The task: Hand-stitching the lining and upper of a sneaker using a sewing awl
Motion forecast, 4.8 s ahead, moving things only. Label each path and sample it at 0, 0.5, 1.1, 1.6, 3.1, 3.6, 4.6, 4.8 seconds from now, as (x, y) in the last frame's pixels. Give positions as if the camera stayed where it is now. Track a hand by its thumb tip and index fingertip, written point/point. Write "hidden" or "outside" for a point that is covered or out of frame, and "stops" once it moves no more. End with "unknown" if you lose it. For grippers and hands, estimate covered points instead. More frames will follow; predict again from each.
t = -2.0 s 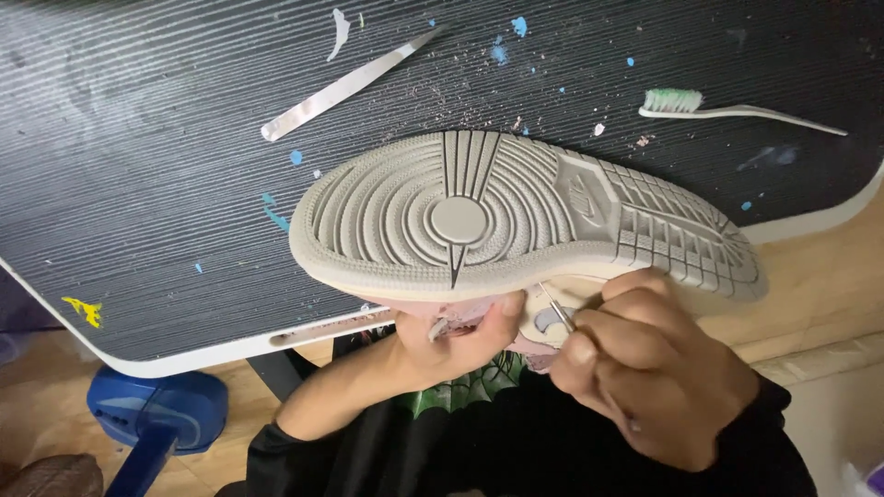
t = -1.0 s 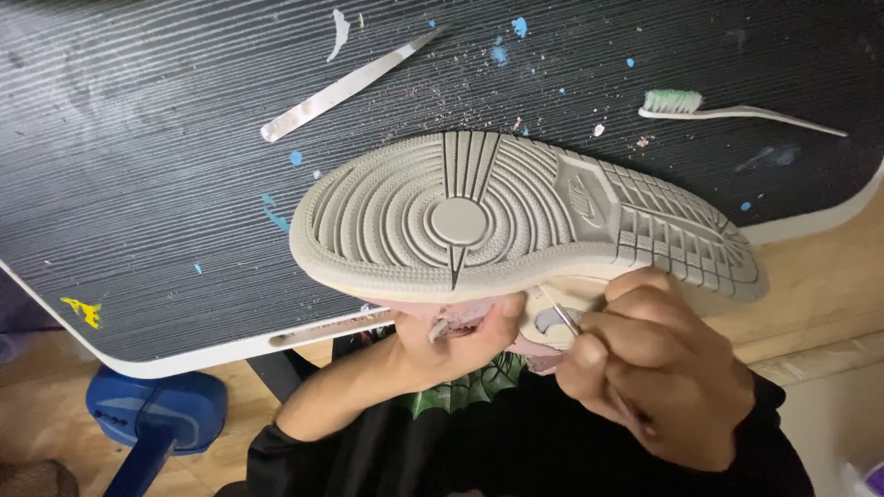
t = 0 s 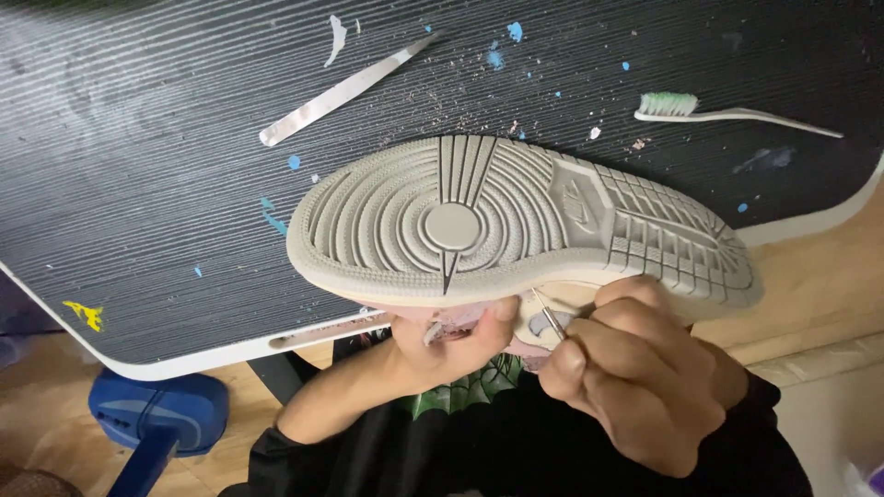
pink and cream high-top sneaker: (518, 246) (515, 247) (522, 245) (521, 240) (523, 253) (528, 264) stops
metal sewing awl: (570, 347) (577, 354) (645, 384) (635, 385) (671, 389) (677, 394) (675, 394) (668, 396)
left hand: (477, 252)/(508, 265) (520, 314)/(509, 301) (536, 329)/(527, 319) (539, 312)/(529, 331) (549, 462)/(574, 414) (544, 466)/(538, 417) (549, 395)/(556, 281) (523, 418)/(515, 329)
right hand: (584, 331)/(600, 389) (590, 346)/(600, 392) (645, 372)/(646, 409) (637, 378)/(632, 398) (681, 396)/(679, 401) (678, 390)/(672, 408) (678, 394)/(688, 412) (667, 394)/(689, 420)

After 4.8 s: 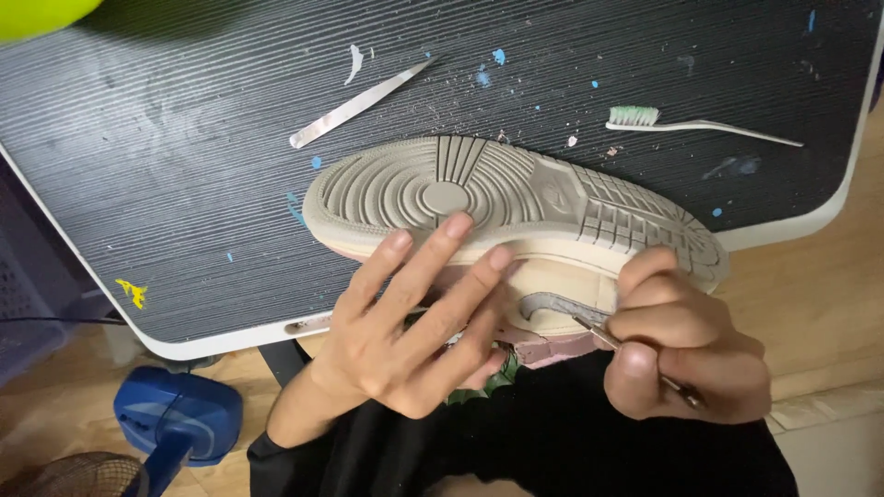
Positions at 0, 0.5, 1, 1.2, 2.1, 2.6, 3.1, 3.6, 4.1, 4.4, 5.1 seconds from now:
metal sewing awl: (631, 355) (631, 352) (629, 355) (628, 358) (632, 352) (629, 355) (616, 358) stops
left hand: (499, 361)/(500, 299) (502, 323)/(506, 291) (521, 286)/(501, 302) (522, 271)/(506, 308) (393, 388)/(394, 385) (533, 263)/(512, 284) (516, 295)/(503, 322) (519, 284)/(517, 280) (517, 282)/(516, 283) (502, 295)/(488, 332) (399, 352)/(441, 342)
right hand: (625, 346)/(655, 382) (629, 346)/(658, 377) (629, 349)/(662, 382) (625, 352)/(661, 387) (630, 348)/(657, 381) (629, 353)/(656, 383) (625, 360)/(641, 368) (623, 356)/(643, 383) (624, 359)/(652, 383) (619, 361)/(642, 392) (622, 353)/(632, 395)

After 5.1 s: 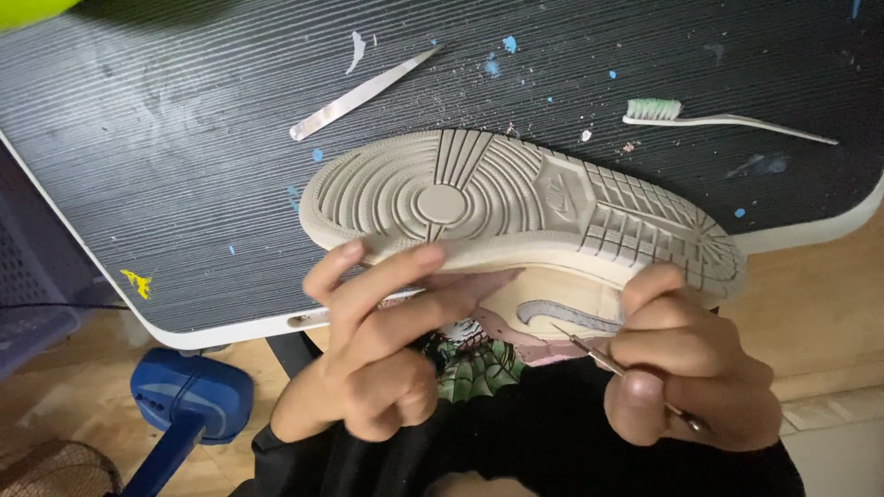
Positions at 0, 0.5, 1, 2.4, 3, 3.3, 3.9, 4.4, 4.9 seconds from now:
pink and cream high-top sneaker: (519, 237) (522, 238) (521, 236) (518, 240) (513, 248) (499, 263) (432, 332) (427, 328) (425, 312)
metal sewing awl: (627, 376) (632, 376) (620, 383) (627, 375) (651, 364) (674, 338) (582, 470) (475, 406) (447, 392)
left hand: (399, 357)/(445, 344) (530, 275)/(511, 293) (504, 294)/(505, 286) (472, 342)/(477, 265) outside/(539, 415) (450, 332)/(436, 276) (400, 387)/(390, 385) (370, 357)/(392, 358) (371, 331)/(379, 340)
right hand: (637, 366)/(645, 407) (638, 376)/(665, 412) (631, 384)/(646, 410) (639, 369)/(644, 399) (678, 368)/(689, 377) (686, 315)/(752, 340) (534, 474)/(525, 432) (443, 397)/(466, 395) (412, 393)/(452, 405)

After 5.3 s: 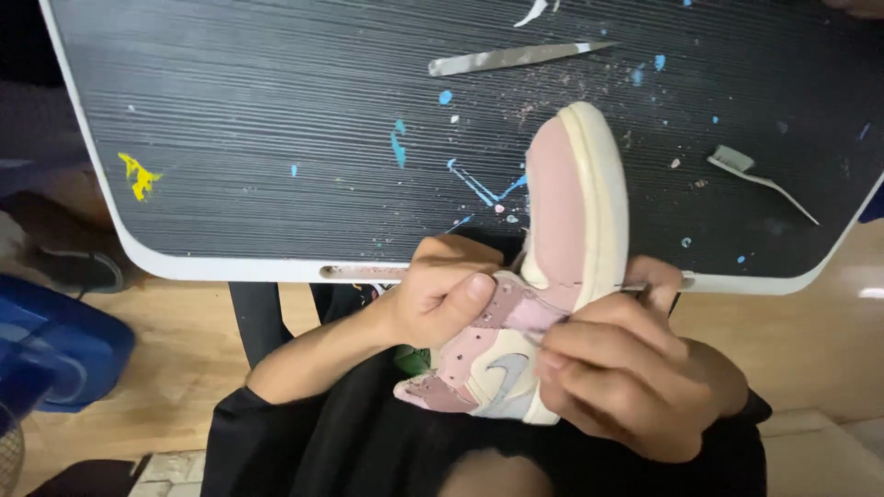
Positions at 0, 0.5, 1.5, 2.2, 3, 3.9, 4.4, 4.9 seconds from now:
metal sewing awl: (569, 351) (545, 347) (558, 350) stops
right hand: (546, 352)/(568, 371) (534, 338)/(548, 357) (535, 343)/(558, 363) (536, 347)/(561, 364) (543, 331)/(569, 357) (537, 342)/(568, 372) (548, 329)/(573, 367) (543, 336)/(570, 371)

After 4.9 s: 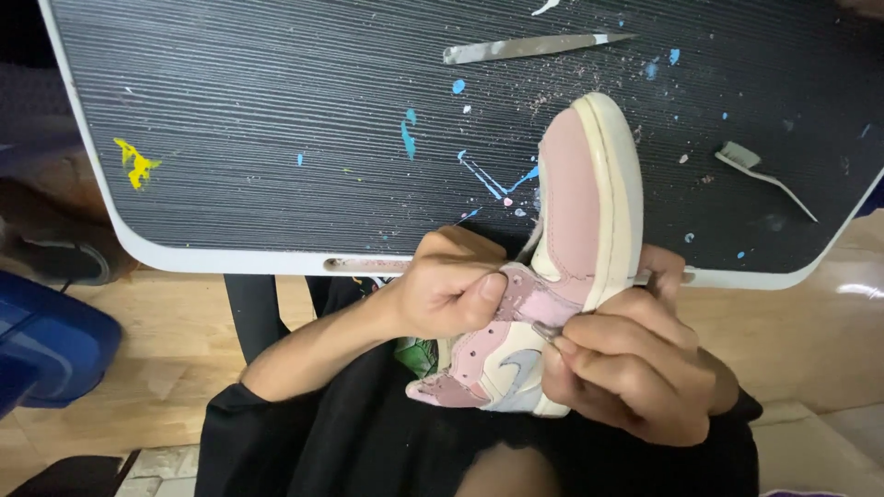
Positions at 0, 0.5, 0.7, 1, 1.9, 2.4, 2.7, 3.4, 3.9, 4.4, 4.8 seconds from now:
right hand: (556, 332)/(581, 366) (557, 326)/(579, 368) (562, 324)/(588, 364) (561, 321)/(583, 362) (559, 326)/(589, 361) (562, 325)/(582, 360) (559, 328)/(584, 365) (565, 332)/(592, 352) (555, 334)/(586, 366) (555, 336)/(584, 368) (558, 332)/(588, 355)

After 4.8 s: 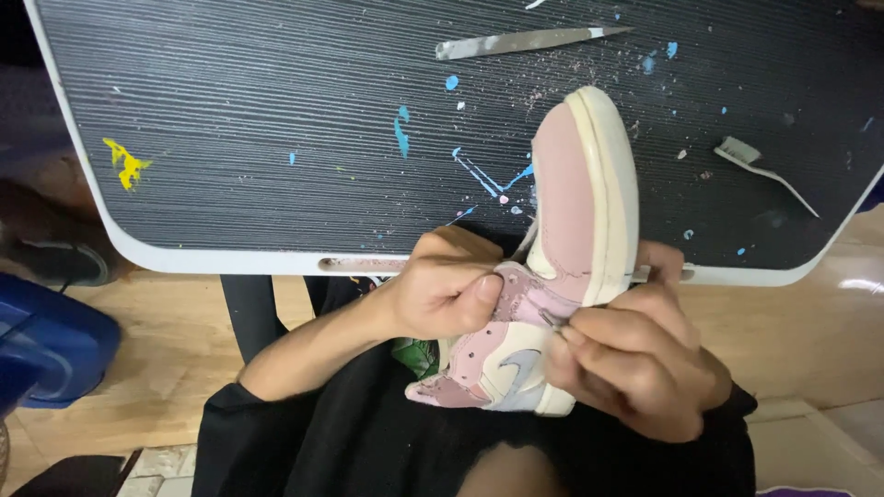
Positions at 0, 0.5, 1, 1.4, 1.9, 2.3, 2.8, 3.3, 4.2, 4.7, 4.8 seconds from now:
metal sewing awl: (572, 340) (576, 341) (565, 348) (568, 343) (576, 357) (561, 344) (561, 349) (552, 340) (549, 335) (548, 339) (551, 331)
right hand: (555, 331)/(585, 354) (546, 337)/(583, 359) (541, 334)/(580, 363) (543, 335)/(579, 354) (547, 351)/(579, 361) (549, 331)/(575, 364) (541, 336)/(565, 359) (538, 330)/(557, 342) (550, 323)/(561, 325) (554, 318)/(565, 332) (544, 325)/(565, 315)

